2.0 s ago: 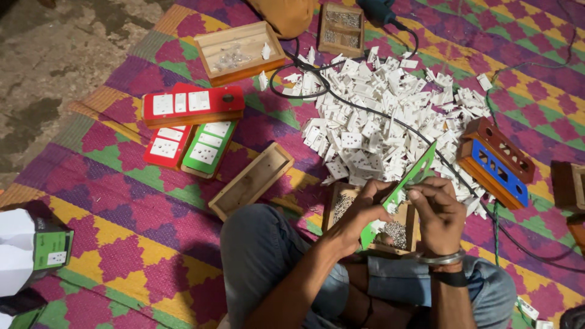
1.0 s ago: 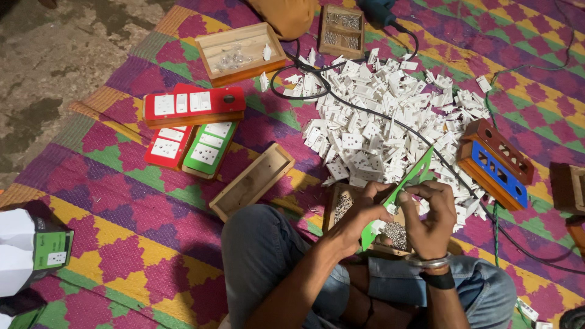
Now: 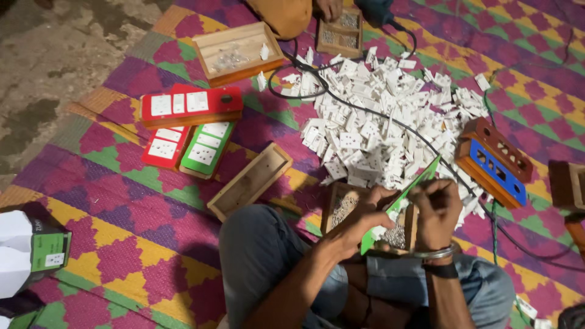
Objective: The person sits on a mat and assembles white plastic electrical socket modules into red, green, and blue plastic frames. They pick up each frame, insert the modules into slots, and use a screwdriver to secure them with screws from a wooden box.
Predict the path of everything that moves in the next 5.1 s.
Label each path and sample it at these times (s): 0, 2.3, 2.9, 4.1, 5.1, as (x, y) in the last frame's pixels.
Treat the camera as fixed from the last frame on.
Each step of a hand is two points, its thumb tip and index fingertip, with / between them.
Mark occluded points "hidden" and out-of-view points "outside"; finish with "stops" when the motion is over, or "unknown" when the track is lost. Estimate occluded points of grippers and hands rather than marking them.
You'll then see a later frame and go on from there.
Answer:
green faceplate with white sockets: (399, 201) (177, 135) stops
blue plastic faceplate: (498, 172) (478, 321) (479, 316) (443, 185) (402, 164)
right hand: (416, 193)/(427, 192) (456, 326)/(476, 303) (442, 311)/(454, 296) (427, 215)/(432, 197) (413, 191)/(408, 188)

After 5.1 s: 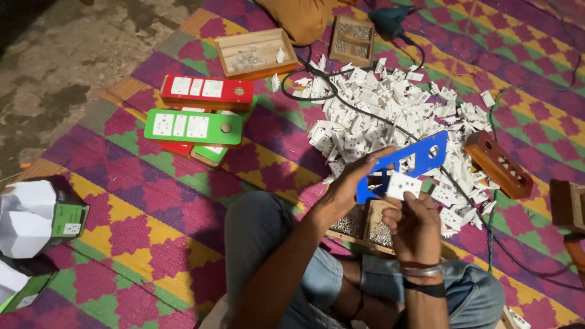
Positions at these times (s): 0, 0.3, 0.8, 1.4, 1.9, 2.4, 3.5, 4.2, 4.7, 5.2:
blue plastic faceplate: (402, 166) (408, 155) (399, 155) (391, 155) (394, 157) (401, 156) (391, 151) (390, 161) (400, 165) (414, 165)
white socket module: (403, 186) (387, 177) (371, 171) (364, 172) (368, 175) (375, 174) (370, 169) (367, 172) (373, 173) (380, 177)
left hand: (372, 158)/(394, 150) (373, 157)/(395, 147) (375, 168)/(383, 152) (365, 161)/(379, 153) (370, 164)/(378, 153) (376, 166)/(384, 155) (366, 152)/(375, 146) (369, 155)/(378, 151) (369, 152)/(385, 156) (378, 157)/(393, 161)
right hand: (412, 196)/(408, 193) (391, 192)/(384, 192) (380, 200)/(378, 215) (363, 215)/(361, 216) (381, 197)/(379, 188) (384, 188)/(384, 184) (378, 192)/(384, 201) (362, 212)/(364, 208) (400, 184)/(400, 180) (392, 170)/(391, 167)

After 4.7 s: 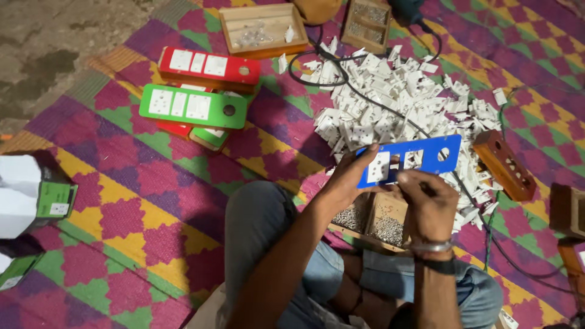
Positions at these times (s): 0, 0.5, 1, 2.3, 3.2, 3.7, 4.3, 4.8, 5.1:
blue plastic faceplate: (407, 160) (421, 162) (416, 153) (385, 137) (397, 150) (387, 150) (379, 146) (394, 146) (393, 148)
white socket module: (378, 167) (385, 171) (380, 163) (358, 160) (369, 170) (364, 171) (360, 167) (370, 169) (368, 170)
left hand: (376, 145)/(392, 150) (386, 151)/(399, 155) (375, 146)/(394, 140) (348, 165)/(351, 156) (360, 174)/(364, 163) (356, 174)/(357, 164) (356, 170)/(357, 161) (364, 175)/(366, 166) (362, 176)/(364, 167)
right hand: (405, 180)/(406, 175) (399, 166)/(398, 162) (419, 170)/(419, 180) (363, 220)/(377, 197) (380, 185)/(379, 181) (371, 182)/(375, 178) (373, 191)/(373, 180) (379, 181)/(384, 176) (371, 184)/(378, 183)

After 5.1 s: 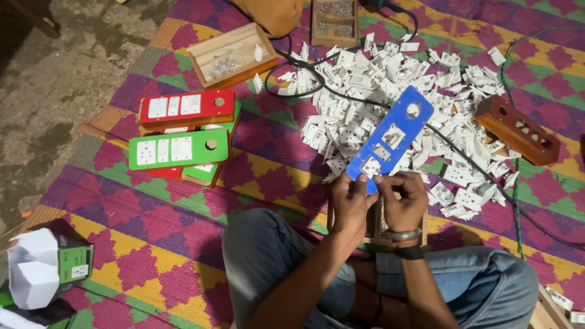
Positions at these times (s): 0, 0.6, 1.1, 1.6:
blue plastic faceplate: (390, 139) (373, 133) (403, 134) (416, 142)
white socket module: (370, 167) (359, 159) (379, 161) (391, 167)
left hand: (365, 174)/(365, 165) (360, 165)/(362, 156) (371, 168)/(371, 155) (380, 176)/(381, 158)
right hand: (377, 180)/(384, 178) (367, 201)/(372, 180) (390, 219)/(397, 214) (413, 203)/(410, 200)

